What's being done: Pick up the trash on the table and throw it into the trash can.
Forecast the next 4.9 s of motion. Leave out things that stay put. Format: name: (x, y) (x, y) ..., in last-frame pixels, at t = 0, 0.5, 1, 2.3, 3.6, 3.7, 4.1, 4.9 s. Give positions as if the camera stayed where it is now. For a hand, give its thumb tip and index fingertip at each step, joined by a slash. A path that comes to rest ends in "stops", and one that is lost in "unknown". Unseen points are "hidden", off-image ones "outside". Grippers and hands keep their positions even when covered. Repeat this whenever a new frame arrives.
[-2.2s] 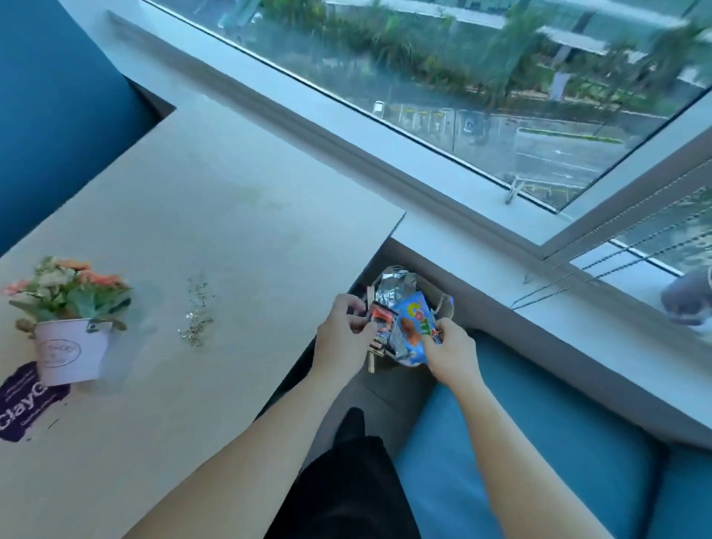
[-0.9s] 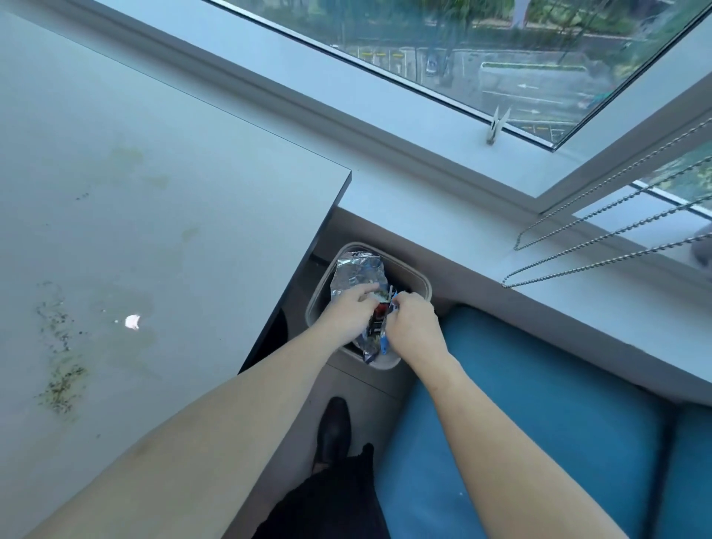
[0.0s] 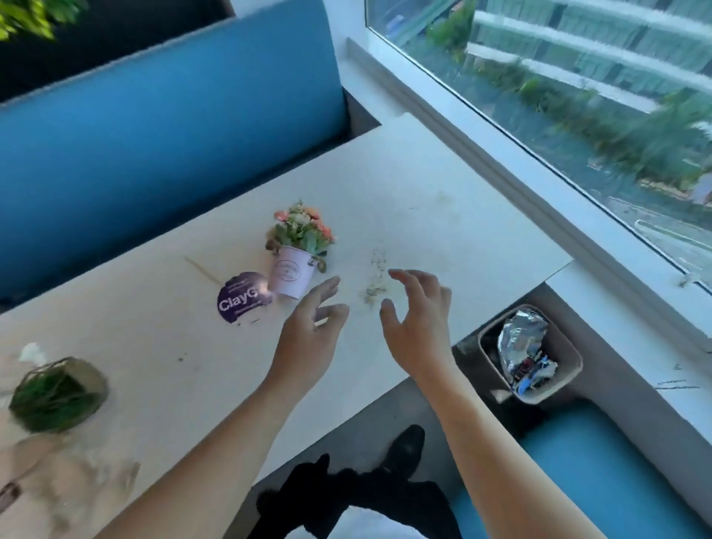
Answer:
wooden stirrer: (205, 272) (205, 272) (205, 272) (112, 366) (46, 501) (46, 507) (31, 515) (34, 470)
small crumpled paper wad: hidden hidden (67, 492) (67, 492) (37, 527) (45, 524) (22, 504) outside
crumpled brown napkin: (72, 489) (72, 489) (72, 489) (72, 489) (72, 489) (70, 479) (43, 476) outside
left hand: (343, 304)/(342, 276) (80, 393)/(74, 360) (23, 400)/(13, 373) (41, 395)/(48, 385) outside outside outside outside
right hand: (388, 301)/(390, 272) (171, 366)/(172, 331) (176, 309)/(206, 296) (84, 393)/(90, 394) (33, 533)/(65, 508) (43, 530)/(70, 501) (42, 499)/(35, 505) outside

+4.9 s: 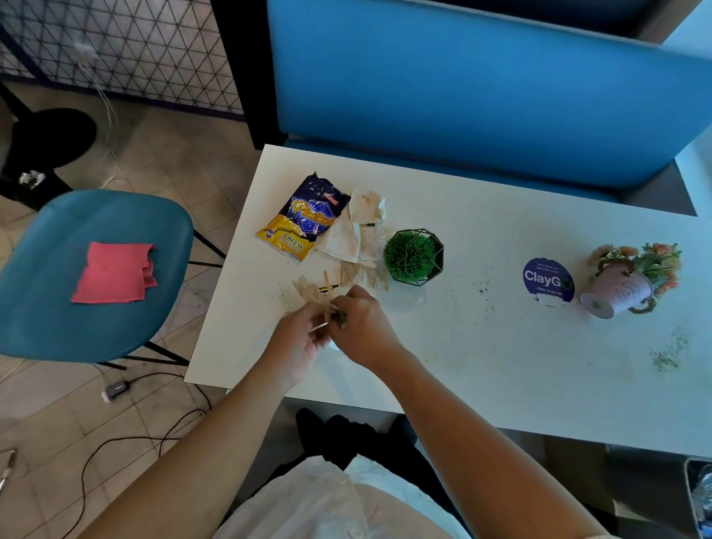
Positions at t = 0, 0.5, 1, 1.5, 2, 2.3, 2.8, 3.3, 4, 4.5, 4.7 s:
crumpled brown napkin: (316, 297) (303, 296) (281, 300) (276, 298) (274, 300) (275, 300) (272, 301) (277, 293) (426, 275) (579, 305) (605, 306)
brown napkin piece: (363, 275) (363, 275) (358, 274) (335, 274) (334, 298) (328, 310) (329, 304) (330, 265) (472, 289) (632, 335) (655, 344)
dark brown sachet: (327, 295) (327, 295) (327, 295) (327, 295) (323, 306) (318, 311) (326, 301) (341, 258) (485, 279) (643, 319) (670, 332)
left hand: (327, 312)/(335, 308) (303, 311)/(305, 301) (282, 307)/(280, 297) (277, 304)/(275, 295) (275, 307)/(274, 297) (274, 306)/(273, 297) (269, 307)/(269, 298) (276, 293)/(277, 289) (429, 284)/(429, 275) (588, 315)/(587, 305) (612, 319)/(612, 309)
right hand: (336, 319)/(332, 319) (345, 307)/(339, 288) (355, 292)/(360, 280) (324, 308)/(337, 279) (334, 296)/(341, 290) (323, 305)/(315, 287) (333, 296)/(331, 289) (332, 257)/(346, 244) (487, 286)/(493, 270) (647, 323)/(651, 310) (675, 336)/(681, 324)

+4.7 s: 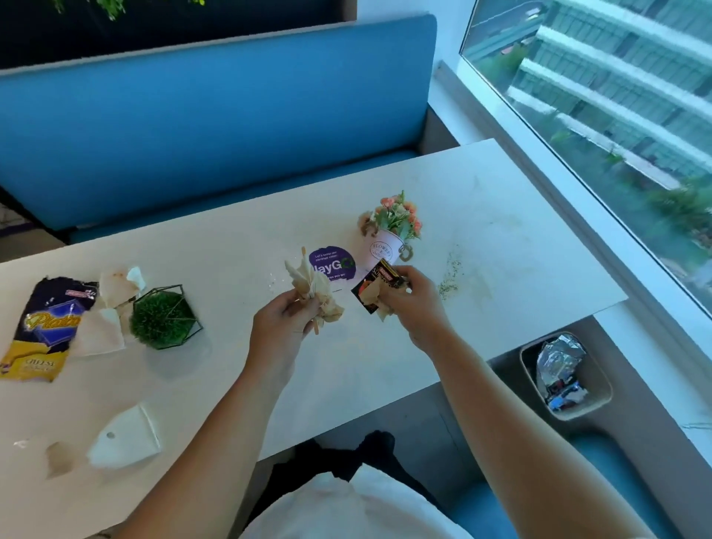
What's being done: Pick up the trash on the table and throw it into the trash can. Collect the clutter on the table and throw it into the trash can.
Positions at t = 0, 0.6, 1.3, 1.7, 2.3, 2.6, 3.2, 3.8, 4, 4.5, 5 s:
crumpled brown napkin: (315, 290) (450, 301) (596, 376) (566, 384) (582, 378) (567, 385) (567, 385) (567, 385) hidden hidden hidden
brown napkin piece: (378, 298) (496, 326) (612, 391) (610, 386) (608, 378) hidden hidden hidden hidden hidden hidden
dark brown sachet: (378, 284) (506, 315) (626, 386) hidden hidden hidden hidden hidden hidden hidden hidden
left hand: (315, 302)/(315, 291) (453, 308)/(453, 297) (595, 378)/(590, 370) (574, 390)/(567, 381) (588, 376)/(579, 366) (619, 354)/(618, 337) (439, 316)/(442, 288) (237, 331)/(228, 303) (192, 349)/(179, 325) (47, 439)/(28, 413) outside
right hand: (379, 287)/(382, 273) (504, 316)/(514, 305) (619, 392)/(631, 388) (590, 390)/(589, 378) (619, 385)/(616, 378) (652, 371)/(647, 359) (479, 324)/(486, 298) (321, 318)/(316, 292) (258, 330)/(250, 301) (145, 409)/(139, 371) (114, 487)/(87, 420)

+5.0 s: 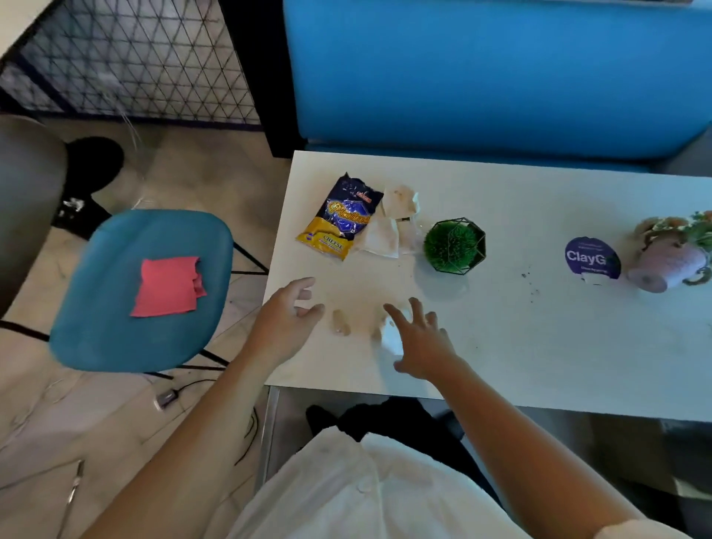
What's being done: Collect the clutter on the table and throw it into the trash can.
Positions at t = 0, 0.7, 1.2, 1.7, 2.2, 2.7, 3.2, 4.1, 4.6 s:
white folded napkin: (392, 336) (382, 326) (335, 313) (302, 292) (298, 299) (294, 295) (312, 285) (325, 256) (331, 257)
small brown paper scrap: (340, 322) (340, 322) (340, 322) (340, 322) (340, 322) (346, 304) (323, 278) (322, 250) (328, 252)
left hand: (320, 303)/(314, 278) (328, 322)/(324, 289) (328, 300)/(326, 294) (305, 301)/(301, 294) (290, 304)/(289, 294) (287, 297)/(286, 291) (310, 291)/(317, 278) (318, 247)/(320, 254) (325, 246)/(324, 255)
right hand: (398, 367)/(389, 305) (388, 351)/(385, 303) (333, 335)/(317, 278) (365, 314)/(365, 280) (336, 328)/(355, 315) (352, 309)/(356, 310) (331, 287)/(334, 288) (385, 237)/(385, 210) (394, 243)/(385, 216)

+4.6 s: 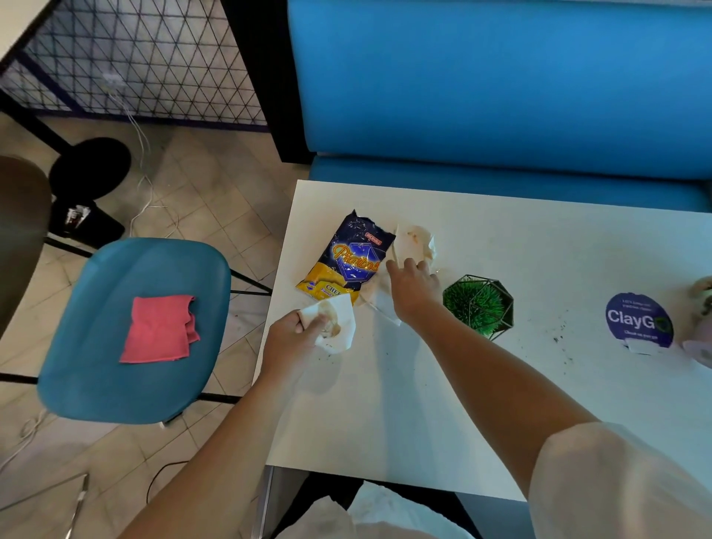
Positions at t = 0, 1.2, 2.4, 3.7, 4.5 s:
white folded napkin: (332, 322) (320, 337) (324, 329) (317, 334) (303, 357)
small brown paper scrap: (328, 319) (314, 339) hidden hidden hidden
stained white napkin: (379, 295) (375, 304) (347, 304) (331, 306) (315, 328)
left hand: (324, 315)/(323, 325) (312, 331)/(313, 337) (333, 309)/(333, 304) (318, 308)/(309, 307) (301, 334)/(294, 328)
right hand: (405, 299)/(396, 267) (391, 334)/(399, 322) (353, 302)/(367, 297) (404, 300)/(388, 282) (420, 319)/(413, 301)

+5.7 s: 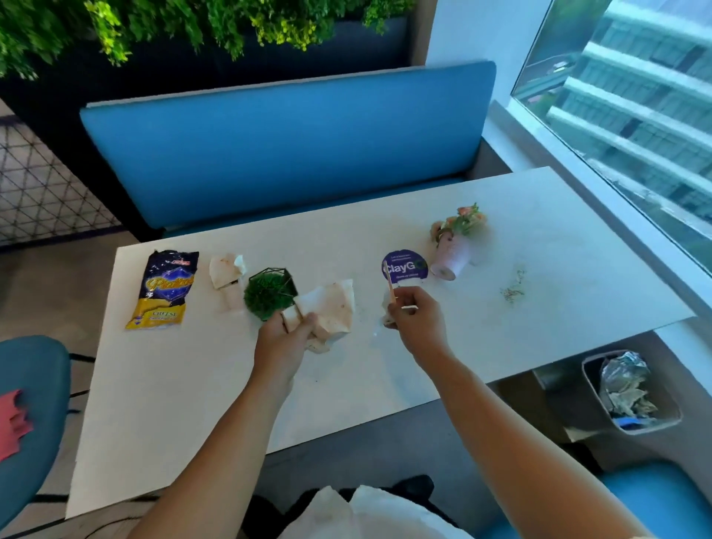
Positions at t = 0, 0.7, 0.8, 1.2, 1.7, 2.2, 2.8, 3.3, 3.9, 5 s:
white folded napkin: (315, 331) (451, 310) (473, 309) (575, 339) (650, 377) (635, 391) hidden hidden hidden hidden
stained white napkin: (327, 307) (472, 290) (494, 290) (607, 327) (677, 371) (651, 378) (622, 390) (627, 388) (630, 389) (668, 372)
wooden stirrer with clear wrapper: (390, 293) (608, 246) (627, 254) outside outside outside (705, 368) outside outside hidden
left hand: (312, 316)/(310, 314) (460, 291)/(450, 290) (483, 289)/(474, 285) (588, 323)/(578, 321) (655, 364)/(649, 361) (638, 381)/(639, 368) (610, 390)/(612, 388) (624, 393)/(610, 383) (615, 390)/(616, 378) (673, 357)/(681, 340)
right hand: (395, 305)/(394, 298) (529, 310)/(533, 300) (554, 316)/(558, 307) (668, 378)/(678, 376) outside (666, 396)/(664, 386) (621, 407)/(613, 405) (628, 397)/(625, 402) (641, 407)/(638, 400) (666, 370)/(686, 363)

